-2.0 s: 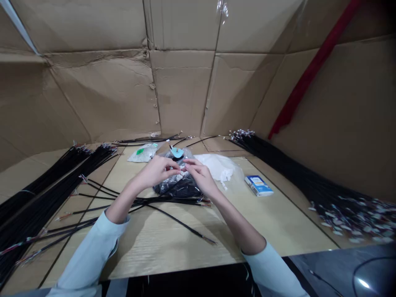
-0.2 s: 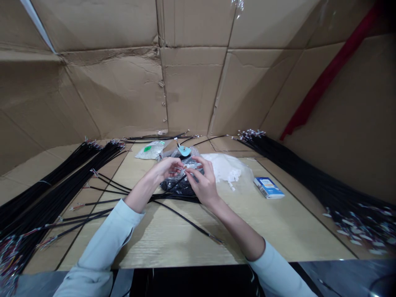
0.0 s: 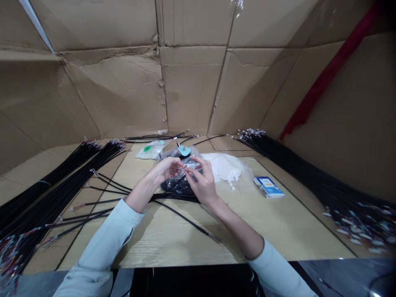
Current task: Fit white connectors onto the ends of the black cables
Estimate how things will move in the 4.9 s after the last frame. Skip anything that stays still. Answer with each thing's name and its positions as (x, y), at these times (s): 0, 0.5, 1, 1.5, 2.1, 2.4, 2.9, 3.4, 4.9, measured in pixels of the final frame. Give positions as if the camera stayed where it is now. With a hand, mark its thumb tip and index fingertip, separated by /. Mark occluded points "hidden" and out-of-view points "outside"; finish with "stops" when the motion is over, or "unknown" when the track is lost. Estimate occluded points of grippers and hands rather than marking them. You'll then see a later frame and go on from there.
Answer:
left hand: (182, 164)/(182, 164) (187, 163)/(187, 162) stops
right hand: (188, 173)/(184, 171) (187, 172)/(188, 173) (189, 171)/(189, 173) (189, 172)/(188, 173) (189, 170)/(188, 172) (190, 167)/(190, 170) stops

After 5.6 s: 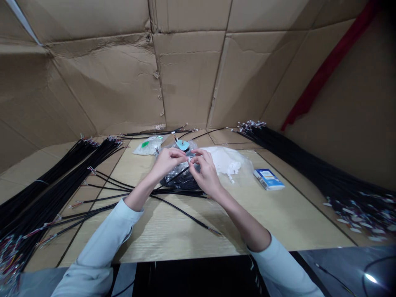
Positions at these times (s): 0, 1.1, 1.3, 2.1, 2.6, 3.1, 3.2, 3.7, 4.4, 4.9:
small white connector: (189, 158) (189, 158) (189, 158) (190, 159) (190, 158) (203, 151) (203, 152) (192, 160) (190, 158) (190, 158)
left hand: (189, 158)/(188, 160) (188, 158)/(189, 160) (187, 159)/(190, 160) (191, 159)/(190, 160) (190, 158)/(189, 160) (189, 155)/(187, 158) (189, 155)/(186, 158) (185, 151)/(183, 154) (185, 153)/(183, 155) (182, 151)/(181, 153)
right hand: (191, 163)/(191, 165) (193, 162)/(192, 163) (193, 162)/(192, 163) (193, 162)/(192, 163) (193, 162)/(192, 163) (205, 152)/(201, 150) (207, 152)/(202, 150) (193, 159)/(191, 162) (192, 158)/(190, 157) (193, 158)/(190, 155)

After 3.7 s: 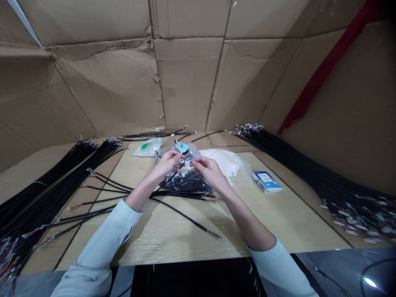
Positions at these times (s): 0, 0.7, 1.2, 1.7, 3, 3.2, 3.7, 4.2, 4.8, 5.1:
small white connector: (191, 163) (189, 161) (189, 160) (188, 162) (185, 157) (184, 157) (185, 158) (186, 157) (189, 156) (190, 156)
right hand: (192, 161)/(190, 164) (191, 160)/(189, 159) (192, 161)/(189, 158) (189, 162)/(189, 160) (190, 157)/(186, 154) (189, 156)/(184, 156) (191, 157)/(186, 160) (192, 156)/(187, 156) (189, 156)/(187, 159) (190, 156)/(188, 155)

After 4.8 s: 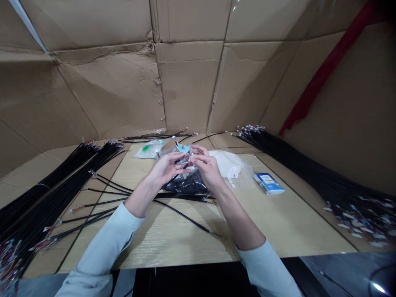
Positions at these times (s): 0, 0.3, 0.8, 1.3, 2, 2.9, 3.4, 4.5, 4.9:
black cable with coloured wire ends: (111, 215) (111, 216) (111, 216) (114, 218) (115, 218) (111, 221) (116, 220) (112, 223) (110, 225)
right hand: (190, 158)/(189, 161) (191, 158)/(190, 157) (192, 160)/(190, 150) (192, 163)/(196, 149) (191, 160)/(187, 158) (186, 161)/(184, 164) (192, 159)/(191, 161) (192, 161)/(188, 158) (189, 159)/(187, 163)

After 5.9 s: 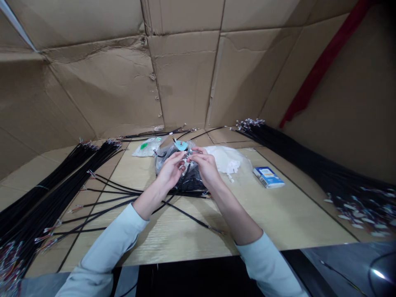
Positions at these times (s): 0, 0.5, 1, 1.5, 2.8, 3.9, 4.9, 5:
black cable with coloured wire ends: (108, 227) (107, 228) (106, 229) (106, 229) (138, 223) (138, 223) (142, 216) (143, 216)
right hand: (190, 156)/(188, 159) (190, 157)/(188, 160) (191, 156)/(189, 159) (190, 157)/(189, 160) (188, 159)/(186, 163) (188, 158)/(186, 161) (191, 154)/(189, 154) (192, 153)/(189, 151)

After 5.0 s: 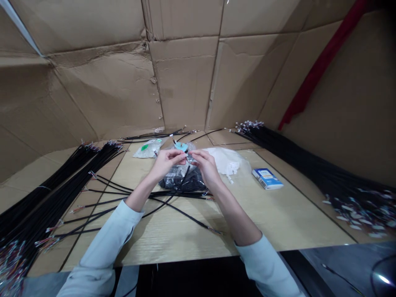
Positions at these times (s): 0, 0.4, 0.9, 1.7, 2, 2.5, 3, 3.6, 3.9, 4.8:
black cable with coloured wire ends: (144, 216) (143, 216) (144, 217) (142, 223) (138, 229) (144, 220) (143, 216) (139, 219) (141, 220) (143, 222)

